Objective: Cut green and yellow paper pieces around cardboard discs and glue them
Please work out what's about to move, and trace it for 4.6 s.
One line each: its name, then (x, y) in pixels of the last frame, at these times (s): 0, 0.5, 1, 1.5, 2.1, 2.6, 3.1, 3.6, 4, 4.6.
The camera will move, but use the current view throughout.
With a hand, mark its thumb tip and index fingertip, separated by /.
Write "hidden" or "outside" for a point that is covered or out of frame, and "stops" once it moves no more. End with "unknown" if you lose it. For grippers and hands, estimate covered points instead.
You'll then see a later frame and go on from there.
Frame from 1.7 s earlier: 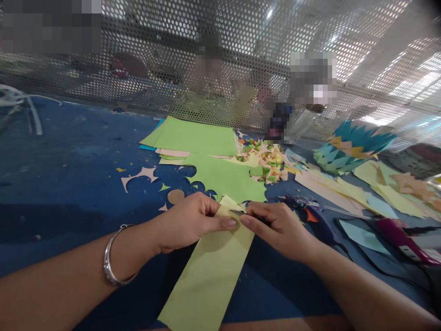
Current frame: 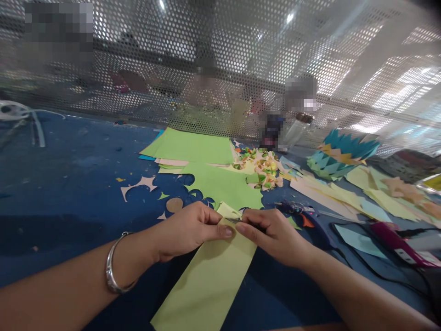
long pale yellow paper sheet: (208, 279) (206, 282) (205, 284) (203, 279) (201, 282) (202, 284) (143, 222) (148, 225) stops
small dark-handled scissors: (240, 221) (239, 220) (238, 220) (239, 220) (239, 221) (238, 221) (250, 206) (249, 211) (250, 213) (249, 217)
thin yellow paper strip: hidden hidden hidden hidden hidden hidden hidden (196, 193) (206, 187) (231, 180)
left hand: (242, 235)/(229, 248) (244, 239)/(230, 249) (242, 241)/(234, 247) (241, 239)/(237, 245) (244, 242)/(237, 251) (248, 245)/(236, 252) (205, 182)/(197, 188) (195, 195)/(191, 189) (204, 188)/(199, 189) (230, 191)/(225, 183)
right hand: (238, 225)/(256, 237) (236, 225)/(253, 238) (237, 227)/(249, 238) (239, 229)/(251, 237) (238, 228)/(250, 237) (238, 228)/(247, 238) (248, 210)/(264, 223) (242, 215)/(257, 223) (242, 216)/(257, 222) (244, 222)/(257, 220)

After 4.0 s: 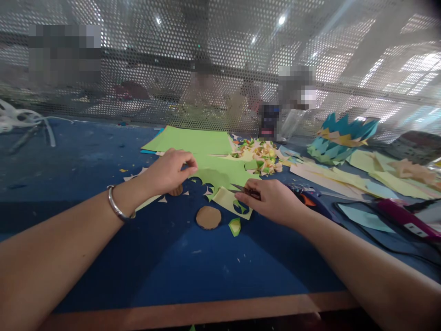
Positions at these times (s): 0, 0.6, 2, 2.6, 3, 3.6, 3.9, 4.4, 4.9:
small dark-handled scissors: (245, 191) (244, 195) (249, 208) stops
thin yellow paper strip: (201, 169) (220, 153) (237, 182) (240, 187) (240, 187) (241, 187) (241, 187) (243, 193) (245, 194)
left hand: (199, 169)/(195, 172) (220, 162)/(215, 158) (241, 185)/(238, 186) (249, 197)/(243, 198) (249, 197)/(242, 203) (250, 194)/(242, 201) (244, 198)/(242, 202) (241, 202)/(240, 205) (245, 199)/(242, 204)
right hand: (237, 194)/(253, 200) (239, 200)/(253, 199) (243, 187)/(243, 188) (241, 187)/(243, 185) (240, 188)/(245, 184) (239, 188)/(246, 182) (240, 189)/(246, 182) (243, 188)/(247, 180) (245, 186)/(249, 179)

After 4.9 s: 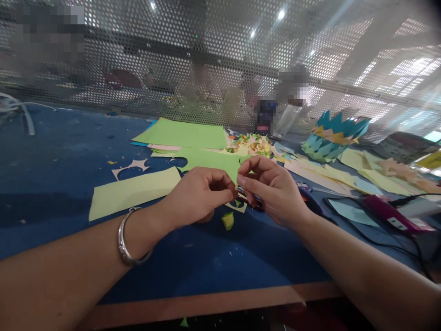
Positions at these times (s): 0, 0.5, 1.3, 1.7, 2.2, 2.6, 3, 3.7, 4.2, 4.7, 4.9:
thin yellow paper strip: (238, 188) (221, 165) (222, 164) (221, 163) (217, 159) (215, 159) (220, 166) (235, 187) stops
thin blue stick: hidden hidden hidden hidden hidden (296, 194) (254, 168) (241, 165) (242, 163) (239, 168) (240, 168)
left hand: (239, 193)/(235, 198) (228, 169)/(224, 176) (230, 170)/(224, 175) (229, 169)/(223, 174) (224, 165)/(219, 171) (223, 164)/(218, 170) (230, 170)/(223, 176) (237, 191)/(235, 197) (236, 196)/(233, 200) (239, 189)/(235, 174) (235, 186)/(232, 174)
right hand: (239, 180)/(243, 173) (246, 186)/(248, 189) (258, 194)/(256, 196) (264, 197)/(264, 198) (255, 185)/(253, 191) (263, 190)/(269, 190) (264, 175)/(255, 166) (235, 182)/(239, 183) (237, 180)/(241, 183) (234, 184)/(238, 188) (238, 178)/(242, 188)

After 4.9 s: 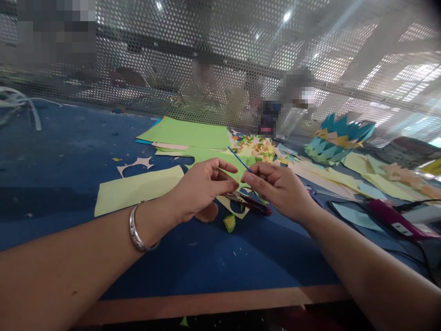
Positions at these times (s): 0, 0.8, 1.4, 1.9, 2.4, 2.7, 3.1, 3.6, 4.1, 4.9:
thin yellow paper strip: (238, 188) (231, 186) (230, 193) (232, 192) (230, 197) (230, 195) (229, 193) (229, 193) (230, 195) (227, 200)
thin blue stick: (246, 167) (239, 183) (238, 189) (239, 185) (238, 190) (239, 187) (238, 187) (239, 188) (238, 189) (236, 192)
left hand: (241, 185)/(237, 174) (237, 170)/(232, 180) (240, 186)/(230, 196) (240, 183)/(229, 198) (240, 190)/(231, 201) (240, 188)/(232, 196) (239, 185)/(234, 193) (237, 190)/(233, 191) (237, 190)/(233, 191) (236, 197)/(228, 204)
right hand: (244, 178)/(247, 187) (243, 185)/(246, 197) (240, 189)/(245, 201) (242, 187)/(248, 200) (241, 193)/(245, 205) (242, 192)/(245, 201) (240, 191)/(243, 199) (241, 192)/(243, 198) (242, 193)/(243, 200) (239, 198)/(240, 201)

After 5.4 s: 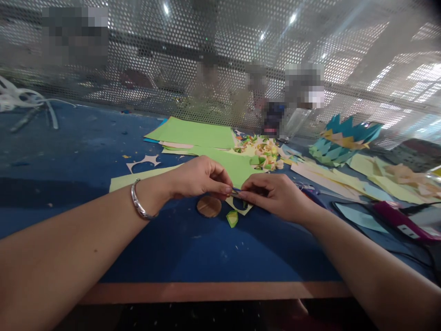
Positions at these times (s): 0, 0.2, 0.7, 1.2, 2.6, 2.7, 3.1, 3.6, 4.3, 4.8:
thin yellow paper strip: (232, 193) (231, 191) hidden hidden hidden hidden (215, 151) (237, 169) (242, 175) (241, 176)
thin blue stick: (238, 190) (239, 188) (239, 189) (238, 191) (242, 178) (243, 178) (244, 177) (251, 191) stops
left hand: (236, 192)/(232, 193) (236, 190)/(233, 188) (237, 190)/(233, 193) (235, 195)/(235, 190) (231, 174)/(234, 169) (231, 172)/(234, 166) (219, 155)/(218, 150) (236, 168)/(234, 165) (243, 175)/(240, 176) (243, 173)/(239, 177)
right hand: (240, 196)/(243, 198) (241, 193)/(243, 198) (241, 195)/(242, 199) (240, 197)/(242, 199) (247, 183)/(249, 193) (247, 181)/(249, 193) (250, 182)/(251, 189) (247, 177)/(245, 175) stops

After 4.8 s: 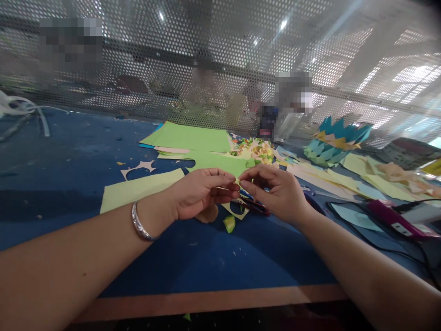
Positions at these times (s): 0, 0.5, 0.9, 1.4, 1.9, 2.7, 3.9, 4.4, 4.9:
left hand: (239, 178)/(235, 182) (238, 182)/(234, 182) (239, 182)/(232, 181) (239, 188)/(234, 183) (240, 188)/(232, 180) (248, 181)/(233, 179) stops

